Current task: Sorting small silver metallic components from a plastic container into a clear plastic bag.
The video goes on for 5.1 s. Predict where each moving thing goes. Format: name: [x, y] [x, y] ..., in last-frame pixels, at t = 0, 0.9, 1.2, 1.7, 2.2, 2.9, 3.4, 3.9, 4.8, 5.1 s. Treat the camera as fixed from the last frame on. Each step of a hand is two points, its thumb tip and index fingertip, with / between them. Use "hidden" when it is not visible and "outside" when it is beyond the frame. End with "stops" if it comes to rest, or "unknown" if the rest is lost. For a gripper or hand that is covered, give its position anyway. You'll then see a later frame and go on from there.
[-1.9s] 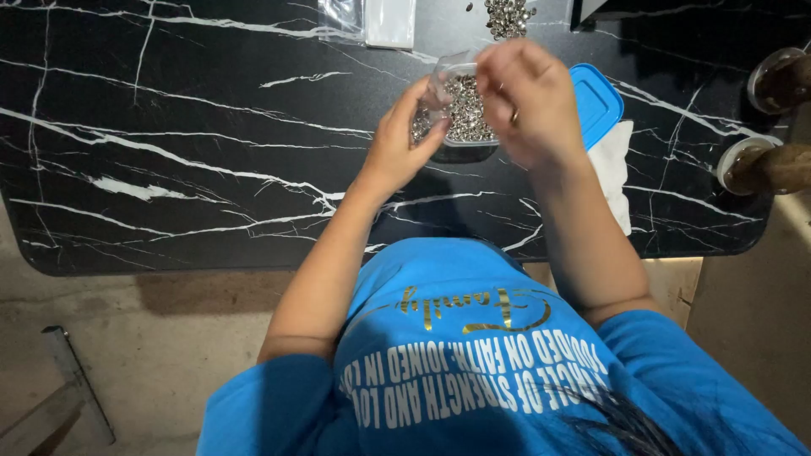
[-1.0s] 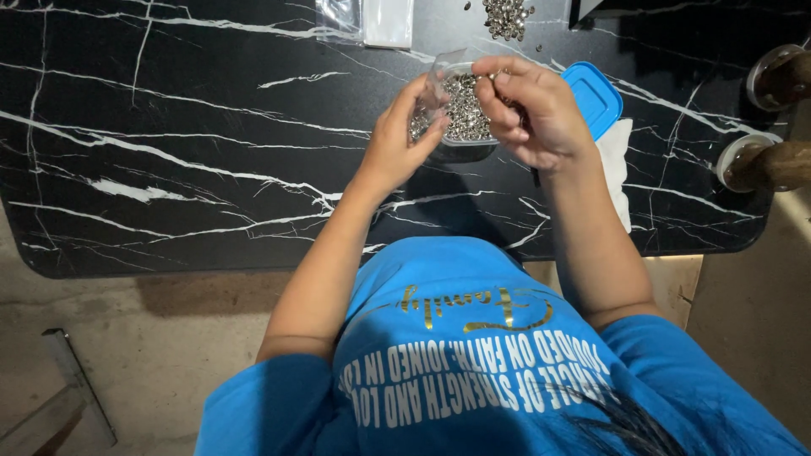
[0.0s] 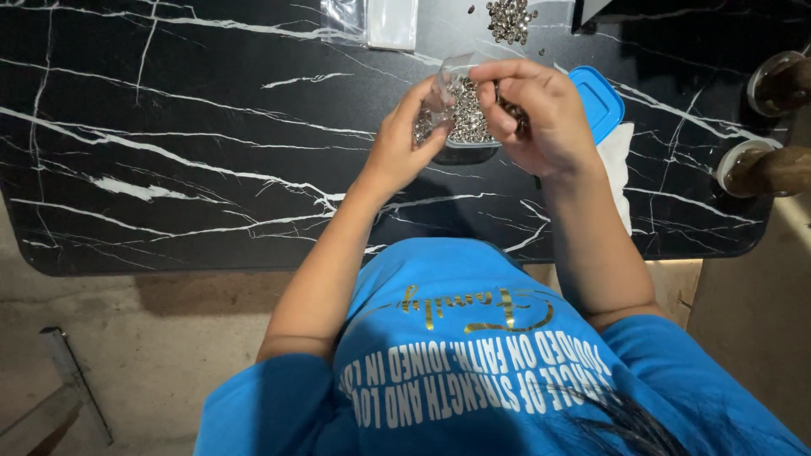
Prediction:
handful of small silver pieces: [513, 111] [521, 116] [521, 86] [524, 114] [522, 110] [519, 105] [522, 118] [524, 113] [506, 99] [512, 106]
right hand: [505, 84]/[480, 74] [513, 71]/[494, 72] [490, 77]/[486, 82] [511, 68]/[491, 61] [487, 87]/[473, 80] [531, 61]/[503, 87] [508, 85]/[491, 73] [515, 78]/[506, 63] [467, 100]/[467, 93] [493, 84]/[482, 81]

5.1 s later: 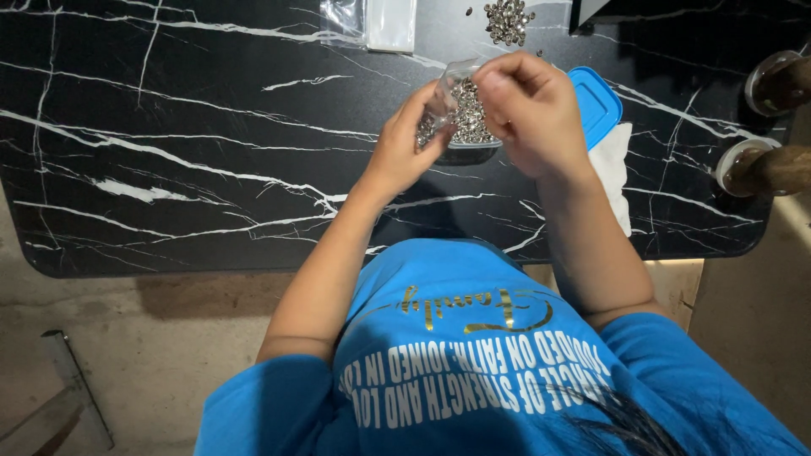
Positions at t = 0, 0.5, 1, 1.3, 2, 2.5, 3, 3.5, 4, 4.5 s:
handful of small silver pieces: [512, 105] [522, 117] [523, 107] [522, 106] [519, 104] [517, 103] [521, 109] [524, 123] hidden hidden
right hand: [493, 82]/[482, 79] [515, 77]/[493, 62] [532, 66]/[512, 80] [503, 74]/[494, 83] [489, 80]/[489, 85] [514, 67]/[491, 60] [524, 70]/[500, 69] [512, 81]/[502, 73] [493, 87]/[475, 70] [504, 81]/[485, 88]

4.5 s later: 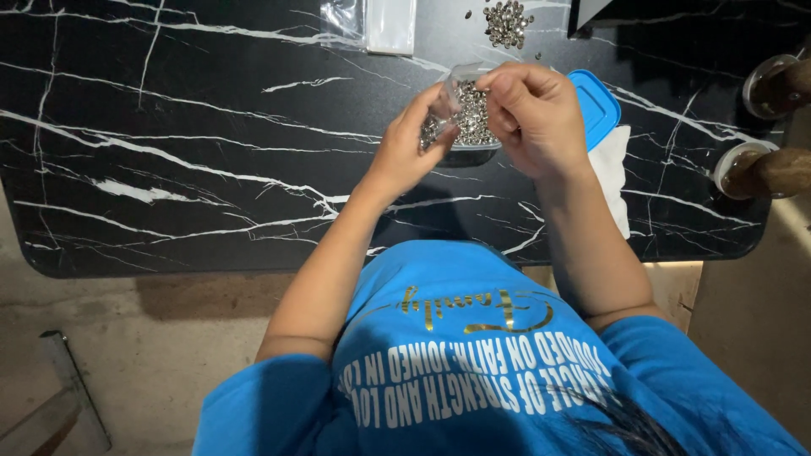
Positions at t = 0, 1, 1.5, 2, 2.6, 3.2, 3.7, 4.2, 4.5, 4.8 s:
handful of small silver pieces: hidden [522, 127] [518, 111] [524, 114] [518, 111] [513, 107] [523, 115] [533, 123] [531, 110] [524, 120]
right hand: [505, 80]/[486, 88] [504, 85]/[495, 79] [521, 80]/[498, 62] [526, 73]/[501, 73] [529, 82]/[513, 91] [516, 61]/[488, 81] [489, 90]/[473, 80] [520, 73]/[507, 63] [538, 62]/[510, 62] [517, 78]/[511, 68]

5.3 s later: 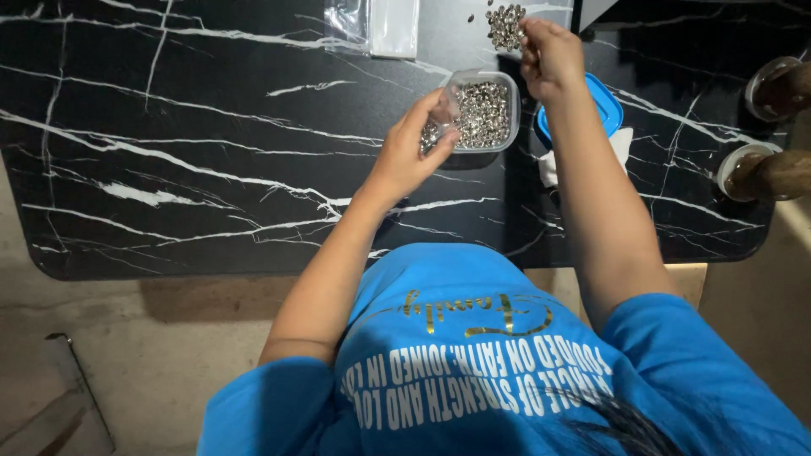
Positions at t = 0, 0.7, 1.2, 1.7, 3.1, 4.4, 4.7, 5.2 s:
handful of small silver pieces: hidden hidden [506, 111] [510, 120] [529, 107] hidden [537, 117] hidden
right hand: [530, 22]/[524, 24] [535, 57]/[520, 56] [500, 80]/[476, 76] [504, 86]/[477, 84] [537, 68]/[510, 72] [520, 60]/[496, 69] [515, 73]/[509, 57] [492, 83]/[482, 70]

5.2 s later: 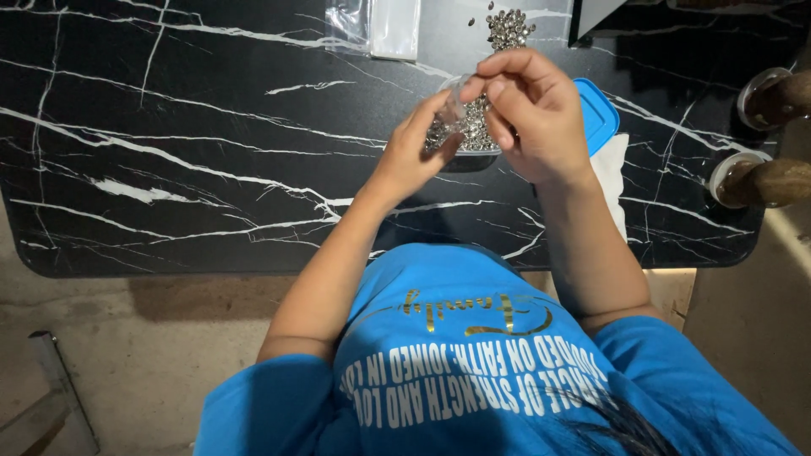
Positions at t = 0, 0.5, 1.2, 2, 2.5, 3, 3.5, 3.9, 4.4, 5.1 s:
handful of small silver pieces: hidden hidden hidden [536, 75] [534, 92] [531, 116] [530, 108] [535, 119] [531, 109] [526, 95]
right hand: [495, 83]/[485, 69] [526, 62]/[512, 45] [535, 9]/[538, 25] [538, 58]/[535, 40] [537, 57]/[524, 63] [530, 78]/[505, 76] [526, 84]/[508, 74] [527, 74]/[514, 69] [499, 83]/[487, 90] [486, 105]/[473, 90]

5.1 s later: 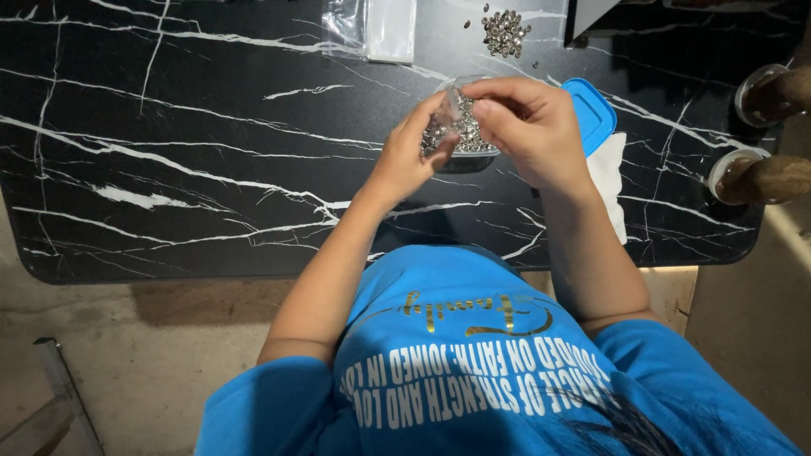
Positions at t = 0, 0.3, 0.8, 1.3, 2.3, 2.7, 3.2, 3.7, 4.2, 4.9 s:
handful of small silver pieces: [520, 97] [518, 92] [528, 94] hidden hidden [512, 102] [512, 101] [511, 101] [511, 100] [531, 117]
left hand: [463, 140]/[451, 88] [454, 142]/[446, 90] [454, 140]/[445, 91] [455, 138]/[444, 89] [456, 140]/[446, 89] [447, 140]/[441, 87] [457, 140]/[444, 90] [459, 138]/[444, 90] [448, 142]/[441, 88] [455, 139]/[445, 87]
right hand: [481, 107]/[468, 93] [524, 77]/[507, 58] [544, 58]/[524, 71] [539, 72]/[523, 86] [473, 114]/[465, 94] [513, 97]/[486, 67] [484, 101]/[472, 87] [461, 115]/[480, 106] [522, 90]/[507, 69] [549, 73]/[519, 98]

